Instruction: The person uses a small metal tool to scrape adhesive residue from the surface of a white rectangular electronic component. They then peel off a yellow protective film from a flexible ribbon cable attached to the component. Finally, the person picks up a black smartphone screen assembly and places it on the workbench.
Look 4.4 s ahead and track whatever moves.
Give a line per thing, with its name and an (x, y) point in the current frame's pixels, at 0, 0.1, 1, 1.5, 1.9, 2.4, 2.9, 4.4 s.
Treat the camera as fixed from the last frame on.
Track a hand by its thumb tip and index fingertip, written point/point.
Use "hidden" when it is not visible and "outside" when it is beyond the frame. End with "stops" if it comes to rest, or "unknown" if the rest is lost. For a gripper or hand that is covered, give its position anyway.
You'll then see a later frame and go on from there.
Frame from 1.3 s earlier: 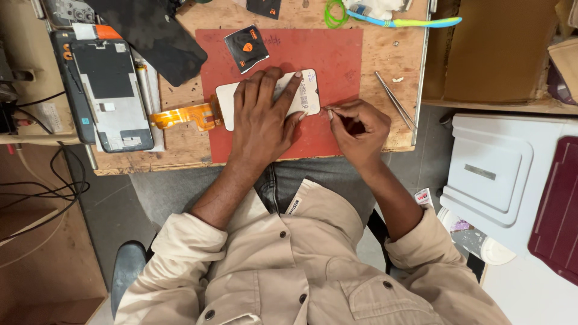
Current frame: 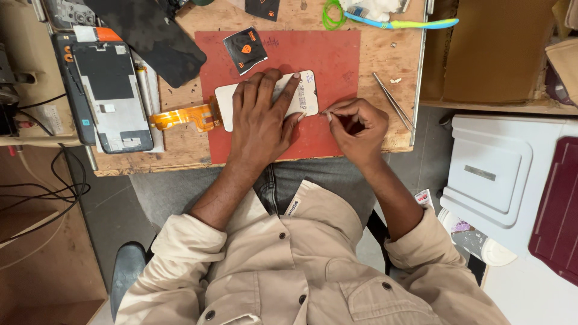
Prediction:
white phone display panel with orange ribbon cable: (267, 100) (267, 100) (267, 100) (267, 100) (267, 100) (269, 115) stops
small thin metal blade: (323, 112) (324, 110) (321, 112) (331, 99) (340, 98) (328, 113) (321, 109) (321, 108)
left hand: (301, 116)/(294, 75) (300, 117)/(293, 75) (301, 116)/(294, 75) (315, 125)/(313, 74) (324, 154)/(328, 119) (290, 143)/(296, 94) (303, 150)/(300, 94) (302, 148)/(300, 93)
right hand: (331, 112)/(338, 113) (330, 112)/(338, 114) (329, 108)/(337, 112) (337, 101)/(343, 101) (348, 95)/(352, 93) (334, 110)/(338, 105) (326, 112)/(333, 112) (329, 107)/(338, 108)

